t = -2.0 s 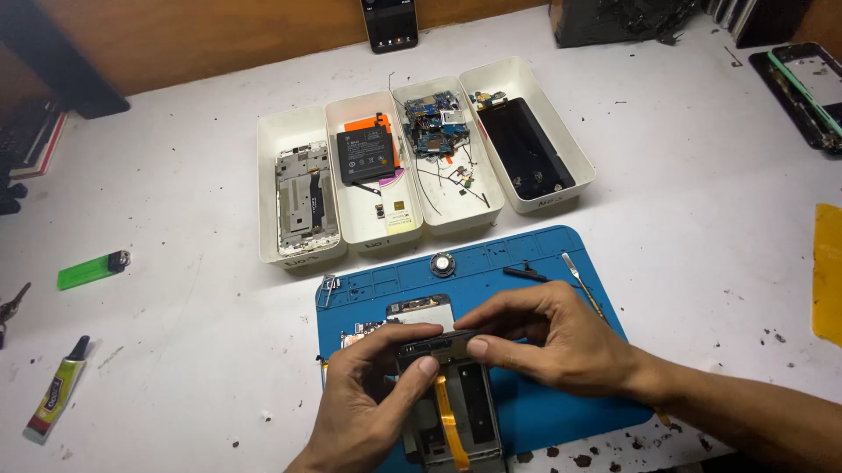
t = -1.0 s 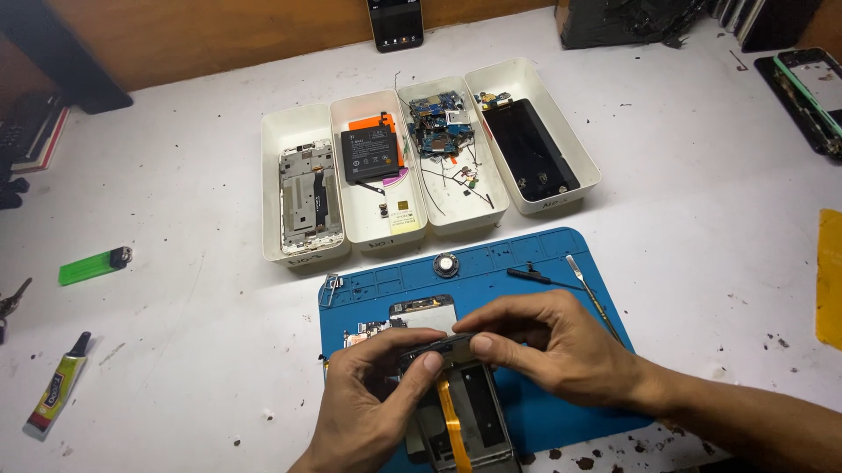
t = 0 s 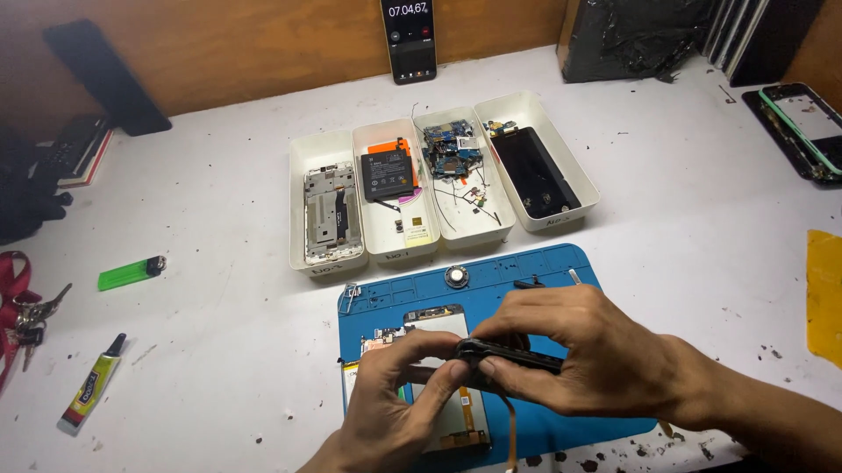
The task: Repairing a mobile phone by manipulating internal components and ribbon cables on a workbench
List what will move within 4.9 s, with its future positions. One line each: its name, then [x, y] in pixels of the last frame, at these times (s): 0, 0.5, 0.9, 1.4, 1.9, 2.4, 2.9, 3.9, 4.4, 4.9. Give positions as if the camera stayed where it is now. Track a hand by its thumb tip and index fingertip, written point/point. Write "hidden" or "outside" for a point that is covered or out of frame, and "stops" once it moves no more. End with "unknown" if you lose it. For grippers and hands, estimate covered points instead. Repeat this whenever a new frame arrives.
phone frame with orange ribbon cable: [529, 365] [518, 358] [511, 357] [509, 353] [512, 361] [511, 358] [517, 359] [530, 367] [526, 373] [529, 395]
left hand: [463, 365]/[469, 346] [455, 349]/[455, 348] [456, 352]/[466, 333] [458, 356]/[469, 340] [455, 357]/[471, 351] [450, 344]/[454, 357] [455, 345]/[471, 347] [452, 340]/[476, 334] [446, 339]/[469, 340] [452, 350]/[477, 349]
right hand: [482, 367]/[468, 344] [462, 402]/[463, 325] [449, 401]/[463, 330] [459, 399]/[453, 332] [465, 399]/[457, 332] [472, 405]/[460, 312] [489, 341]/[467, 325] [637, 363]/[635, 337] [617, 345]/[613, 325] [551, 300]/[548, 299]

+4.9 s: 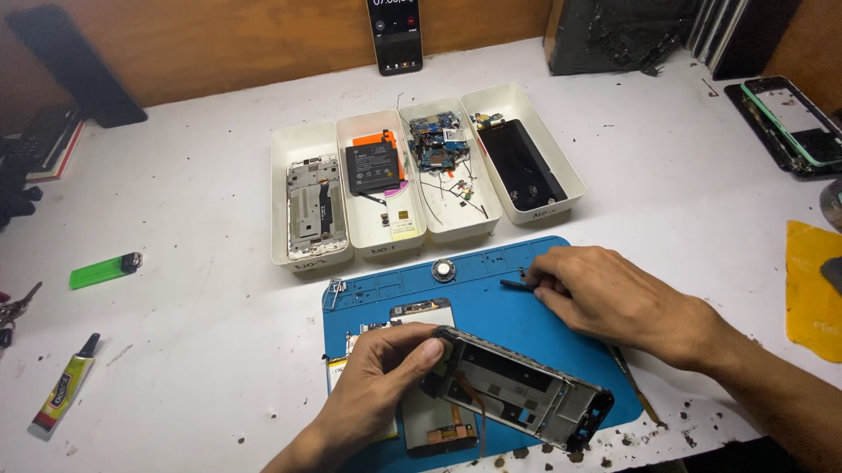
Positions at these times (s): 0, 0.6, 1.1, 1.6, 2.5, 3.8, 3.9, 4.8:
small black screwdriver: [524, 288] [512, 295] [503, 302] [510, 288] [513, 297] [495, 301] [493, 303] [497, 296]
right hand: [537, 292]/[534, 291] [502, 321]/[490, 307] [484, 332]/[476, 321] [502, 309]/[488, 301] [497, 320]/[483, 305] [479, 327]/[467, 318] [477, 327]/[466, 321] [488, 318]/[476, 315]

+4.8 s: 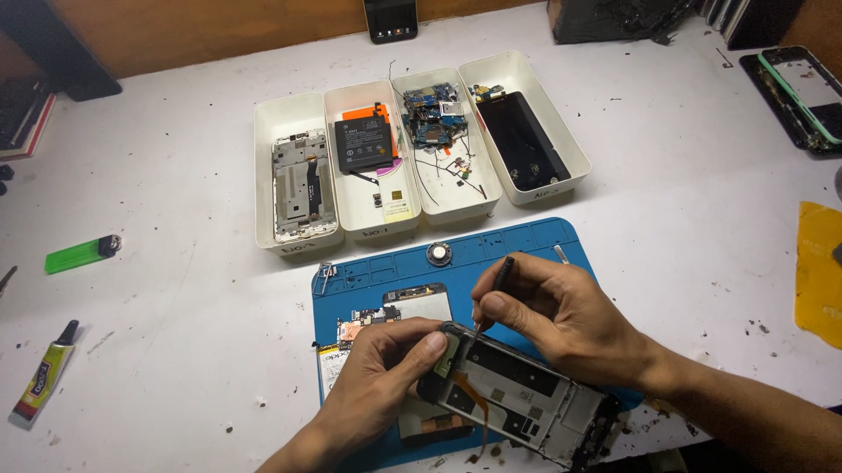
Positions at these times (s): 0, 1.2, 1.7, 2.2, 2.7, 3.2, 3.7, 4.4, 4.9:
phone frame with orange ribbon cable: [517, 393] [505, 359] [485, 332] [435, 253] [425, 240] [426, 247] [428, 247] [426, 246] [424, 241]
small black screwdriver: [497, 286] [528, 292] [599, 263] [476, 345] [494, 307] [513, 309] [509, 311] [508, 310] [513, 303]
left hand: [442, 336]/[470, 343] [428, 322]/[450, 320] [406, 310]/[426, 305] [357, 291]/[371, 285] [404, 323]/[407, 292] [439, 339]/[437, 328] [436, 339]/[438, 315] [431, 335]/[439, 306] [428, 331]/[437, 310]
right hand: [486, 306]/[473, 303] [515, 310]/[501, 292] [581, 281]/[556, 277] [423, 377]/[419, 341] [446, 318]/[425, 288] [478, 319]/[466, 305] [476, 321]/[458, 303] [475, 320]/[470, 310] [476, 316]/[471, 303]

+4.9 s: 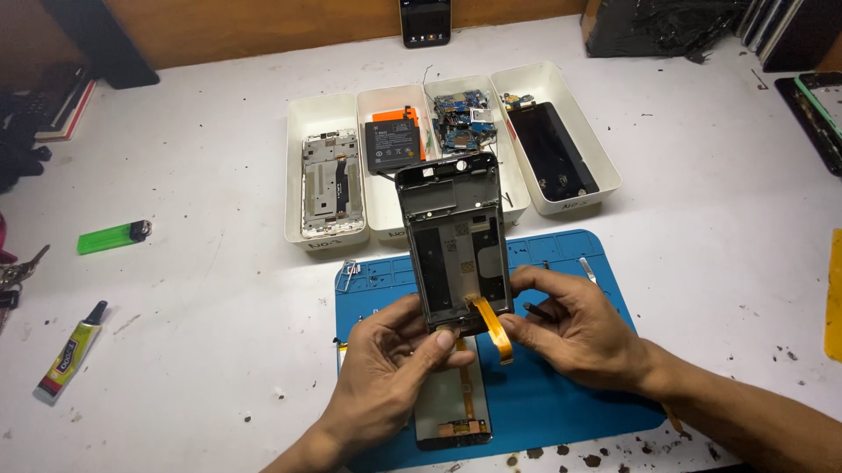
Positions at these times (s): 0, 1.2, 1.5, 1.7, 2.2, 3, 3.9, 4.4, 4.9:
phone frame with orange ribbon cable: [455, 244] [464, 248] [450, 246] [455, 250] [450, 250] [442, 251] stops
small black screwdriver: [541, 313] [543, 317] [557, 310] [543, 331] [539, 343] [547, 349] hidden hidden hidden
left hand: [457, 334]/[465, 314] [461, 341]/[467, 312] [461, 342]/[464, 302] [464, 351]/[462, 312] [466, 349]/[461, 306] [463, 362]/[466, 306] [419, 322]/[450, 309] [421, 321]/[453, 312] [427, 322]/[449, 330]
right hand: [502, 323]/[497, 310] [502, 333]/[498, 310] [498, 334]/[516, 288] [520, 325]/[513, 310] [518, 328]/[511, 319] [504, 329]/[504, 305] [512, 331]/[505, 311] [523, 323]/[509, 308] [524, 324]/[511, 312]

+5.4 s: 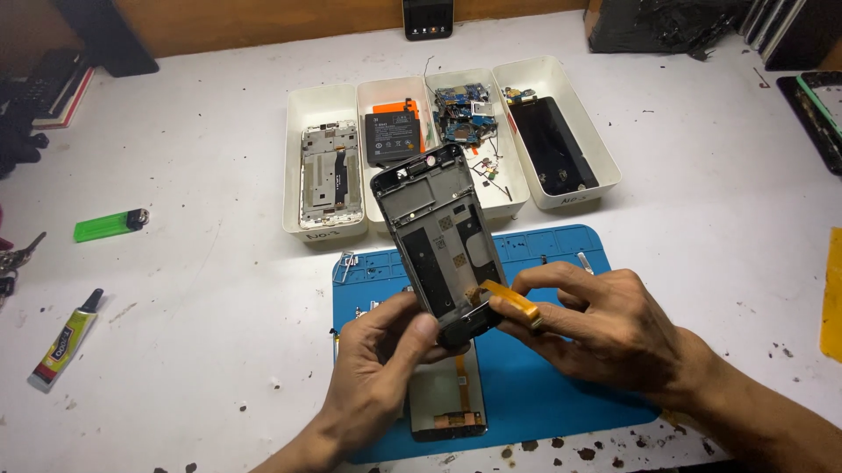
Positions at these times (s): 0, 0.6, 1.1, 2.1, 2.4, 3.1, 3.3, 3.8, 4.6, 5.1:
small black screwdriver: hidden hidden hidden [546, 346] hidden hidden hidden hidden [533, 337] [533, 332]
left hand: [432, 324]/[447, 326] [462, 337]/[462, 300] [465, 341]/[464, 297] [420, 315]/[449, 307] [423, 316]/[451, 310] [423, 312]/[430, 345] [423, 314]/[445, 326] [425, 318]/[446, 329] [447, 330]/[465, 310] [447, 332]/[465, 307]
right hand: [504, 320]/[499, 303] [515, 317]/[500, 308] [519, 319]/[505, 307] [520, 315]/[503, 306] [526, 312]/[508, 305] [520, 317]/[506, 303] [514, 324]/[506, 300] [535, 304]/[510, 303] [512, 314]/[499, 298] [526, 310]/[504, 295]

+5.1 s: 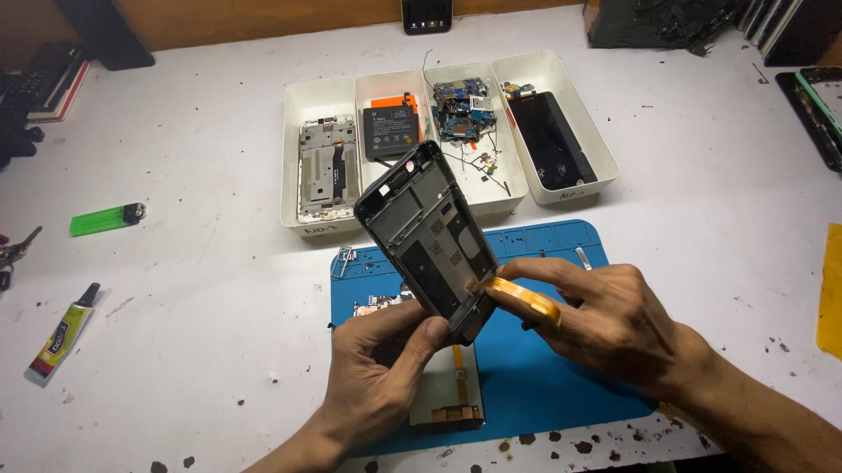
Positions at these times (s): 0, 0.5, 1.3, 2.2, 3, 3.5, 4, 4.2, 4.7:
small black screwdriver: [531, 326] [533, 329] [550, 329] stops
left hand: [446, 326]/[464, 301] [447, 327]/[465, 304] [447, 324]/[464, 305] [449, 325]/[467, 325] [462, 341]/[467, 303] [452, 333]/[468, 308] [443, 325]/[457, 296] stops
right hand: [524, 304]/[503, 289] [521, 305]/[494, 295] [511, 321]/[489, 305] [509, 325]/[484, 312] [512, 322]/[482, 313] [510, 323]/[487, 314] [512, 324]/[493, 308] [518, 311]/[491, 308] [515, 314]/[489, 310]

